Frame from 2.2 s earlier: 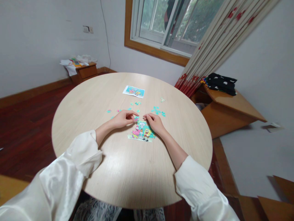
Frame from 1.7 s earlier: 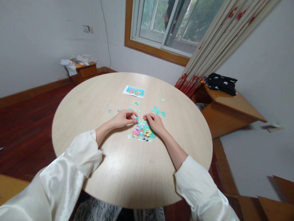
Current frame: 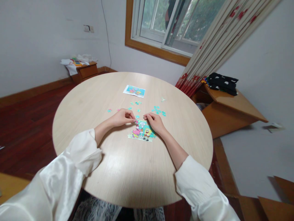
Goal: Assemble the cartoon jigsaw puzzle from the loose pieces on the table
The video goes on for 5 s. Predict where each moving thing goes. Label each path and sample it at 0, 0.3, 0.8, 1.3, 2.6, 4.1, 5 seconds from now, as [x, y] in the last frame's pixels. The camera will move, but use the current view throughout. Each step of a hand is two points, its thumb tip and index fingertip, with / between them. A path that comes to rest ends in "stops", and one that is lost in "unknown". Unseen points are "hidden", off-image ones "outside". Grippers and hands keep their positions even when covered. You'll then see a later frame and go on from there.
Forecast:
left hand: [137, 122]/[134, 121] [136, 121]/[134, 121] [135, 124]/[136, 125] [134, 126]/[135, 128] [135, 123]/[135, 123] stops

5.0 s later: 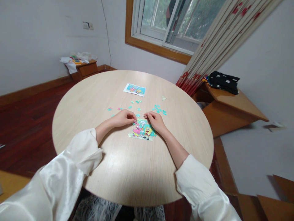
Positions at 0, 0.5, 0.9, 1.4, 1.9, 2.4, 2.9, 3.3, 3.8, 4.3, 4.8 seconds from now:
pink and teal puzzle piece: [136, 123] [137, 123] [137, 123] [138, 123] [137, 123] [137, 123] [138, 123] [136, 122] [130, 123] stops
left hand: [136, 122]/[136, 123] [135, 121]/[138, 123] [136, 121]/[137, 123] [136, 121]/[138, 123] [136, 118]/[137, 120] [138, 124]/[136, 122] [137, 123]/[137, 122] [135, 121]/[135, 122] [129, 111]/[129, 113] [118, 108]/[117, 107] [120, 111]/[121, 111]
right hand: [147, 113]/[144, 116] [147, 113]/[143, 116] [147, 113]/[143, 116] [147, 113]/[143, 116] [147, 113]/[143, 116] [147, 114]/[143, 116] [141, 122]/[140, 119] stops

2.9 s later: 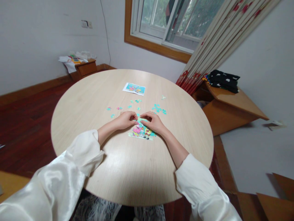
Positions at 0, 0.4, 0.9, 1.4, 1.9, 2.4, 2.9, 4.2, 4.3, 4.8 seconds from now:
pink and teal puzzle piece: [137, 122] [136, 121] [130, 123] [130, 123] [130, 123] hidden hidden hidden hidden hidden
pink and turquoise puzzle piece: [119, 109] [119, 109] [119, 109] [119, 109] [120, 110] [135, 120] [132, 113] [136, 123] [136, 123] [136, 120]
left hand: [137, 123]/[136, 122] [135, 120]/[135, 122] [129, 111]/[129, 113] [118, 107]/[117, 106] [120, 111]/[120, 110] [134, 122]/[134, 121] [133, 116]/[132, 113] [135, 124]/[136, 125] [136, 124]/[136, 126] [135, 119]/[137, 120]

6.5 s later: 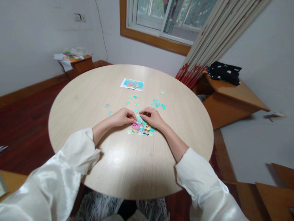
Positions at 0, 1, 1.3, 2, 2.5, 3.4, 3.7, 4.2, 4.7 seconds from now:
teal puzzle piece with pink tip: [107, 106] [107, 106] [107, 106] [107, 106] [107, 106] [108, 106] [108, 106] [108, 106] [133, 115]
left hand: [136, 122]/[136, 123] [135, 123]/[134, 123] [135, 123]/[136, 123] [135, 124]/[135, 124] [133, 120]/[136, 122] [105, 99]/[111, 98] [110, 105]/[107, 104] [107, 106]/[108, 106] [134, 116]/[132, 115]

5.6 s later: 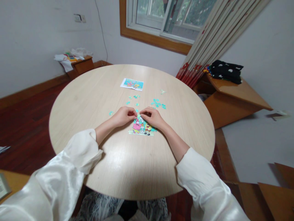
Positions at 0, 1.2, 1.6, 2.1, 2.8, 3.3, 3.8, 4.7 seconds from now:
teal puzzle piece: [111, 113] [111, 113] [111, 113] [111, 115] [108, 116] [110, 115] [110, 115] [116, 110]
left hand: [136, 118]/[136, 119] [112, 108]/[111, 109] [112, 114]/[111, 113] [116, 114]/[114, 112] [109, 120]/[108, 117] [109, 119]/[108, 119] [107, 117]/[110, 116] [115, 114]/[115, 112]
right hand: [141, 115]/[139, 115] [141, 115]/[139, 115] [141, 114]/[140, 114] [144, 109]/[143, 111] stops

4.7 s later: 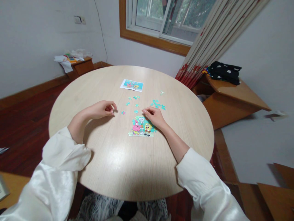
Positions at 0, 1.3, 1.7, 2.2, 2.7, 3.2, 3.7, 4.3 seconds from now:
teal puzzle piece: [116, 111] [134, 117] [134, 117] [135, 116] [135, 116] [134, 116] [134, 117] [111, 104]
left hand: [115, 114]/[115, 113] [133, 116]/[136, 116] [133, 116]/[136, 116] [134, 116]/[137, 117] [134, 117]/[137, 117] [134, 116]/[136, 117] [134, 117]/[136, 118] [110, 103]/[112, 103]

